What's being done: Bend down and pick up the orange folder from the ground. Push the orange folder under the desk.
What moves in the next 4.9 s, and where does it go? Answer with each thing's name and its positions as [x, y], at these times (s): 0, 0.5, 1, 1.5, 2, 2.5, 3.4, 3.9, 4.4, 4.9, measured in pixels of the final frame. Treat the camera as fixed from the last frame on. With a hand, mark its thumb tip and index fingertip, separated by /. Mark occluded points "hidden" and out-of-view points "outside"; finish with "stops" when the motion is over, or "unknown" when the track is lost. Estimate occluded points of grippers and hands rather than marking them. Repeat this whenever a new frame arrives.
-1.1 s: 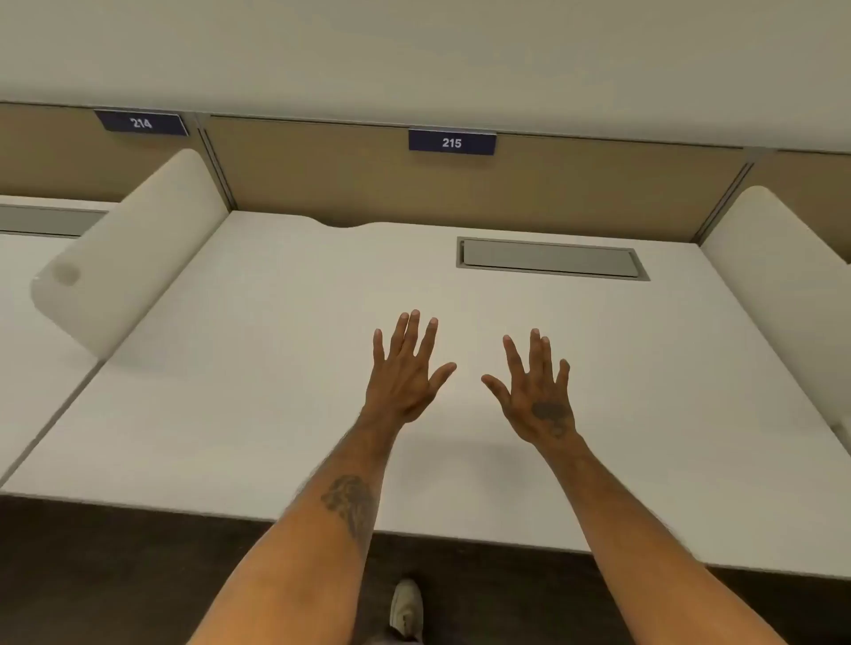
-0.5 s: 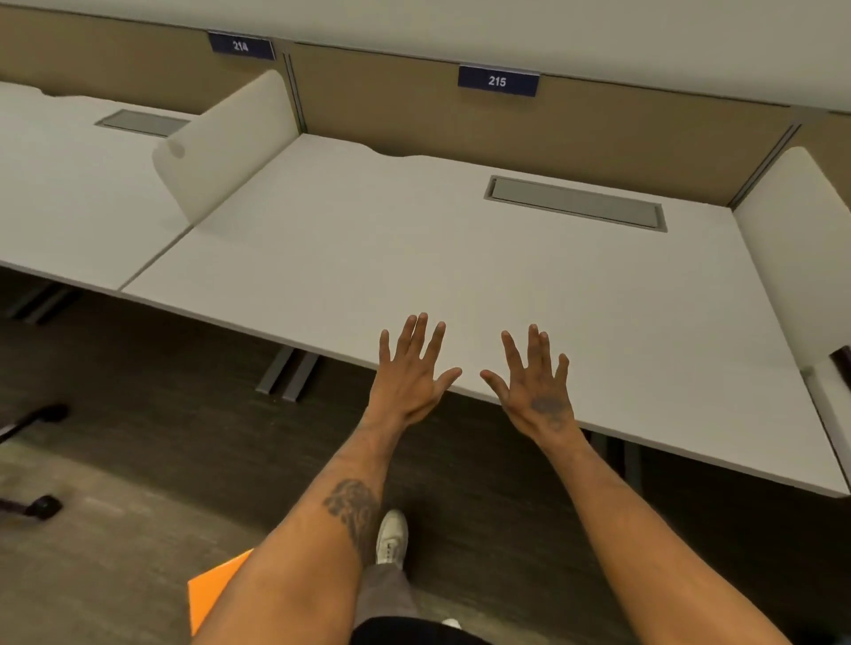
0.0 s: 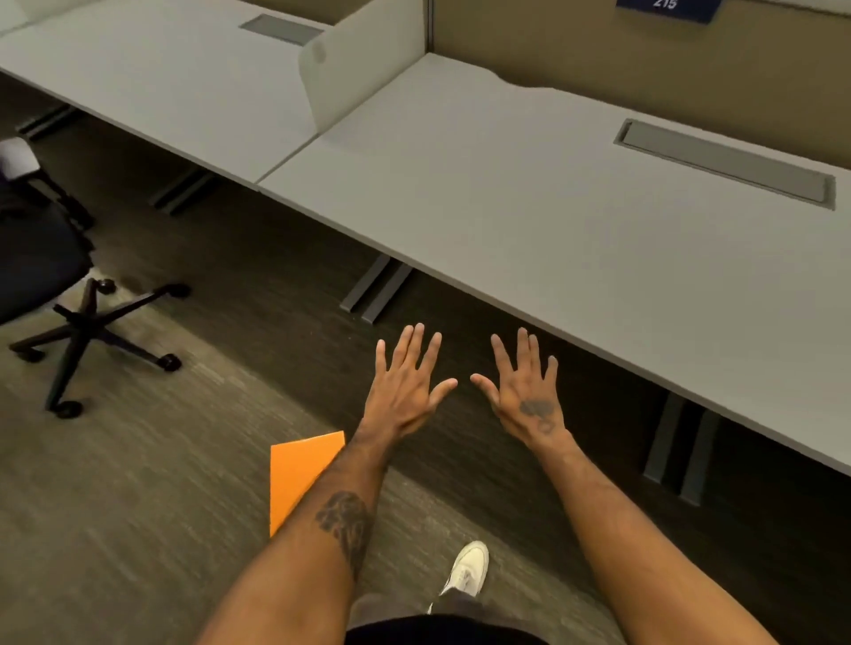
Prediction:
glossy orange box (folder): [303, 479] [303, 479] [303, 479] [303, 479] [312, 501] [300, 485] [312, 379] [332, 345] [374, 332] [396, 333]
left hand: [452, 378]/[436, 332] [266, 490]/[254, 446] [187, 537]/[171, 502] [252, 540]/[231, 525] [280, 535]/[267, 535] [270, 521]/[264, 517] [267, 396]/[267, 390] [294, 351]/[293, 344] [338, 337]/[341, 332] [364, 334]/[366, 331]
right hand: [476, 376]/[499, 337] [299, 482]/[329, 442] [240, 522]/[274, 486] [301, 525]/[323, 499] [339, 517]/[361, 508] [327, 498]/[341, 493] [337, 395]/[349, 396] [351, 356]/[366, 368] [389, 353]/[392, 353] [410, 348]/[413, 351]

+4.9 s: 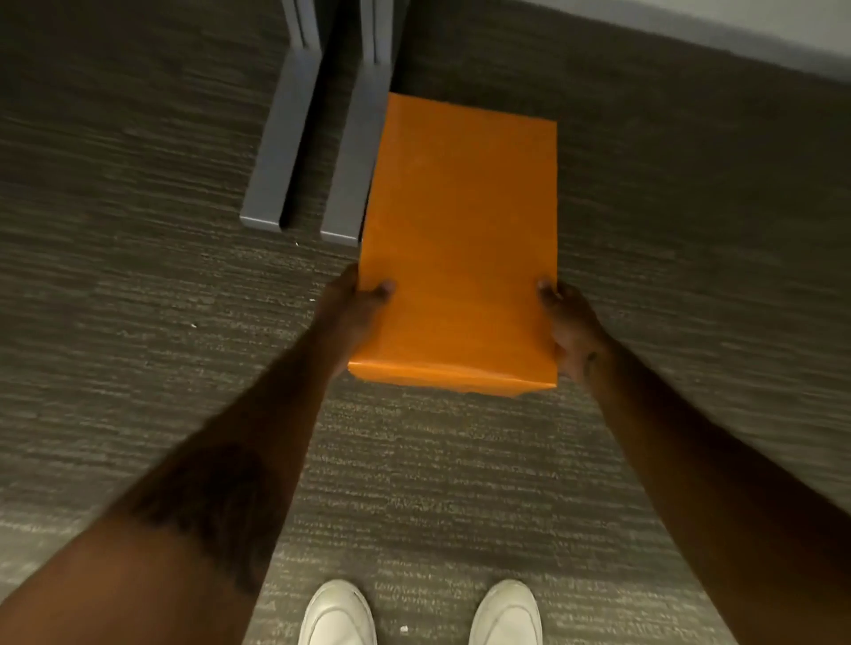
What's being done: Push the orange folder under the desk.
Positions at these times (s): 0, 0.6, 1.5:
glossy orange box (folder): [463, 242] [463, 241] [462, 145]
left hand: [390, 278]/[382, 263] [397, 333]/[370, 295] [390, 209]/[363, 184]
right hand: [540, 275]/[531, 277] [522, 328]/[529, 321] [517, 210]/[518, 215]

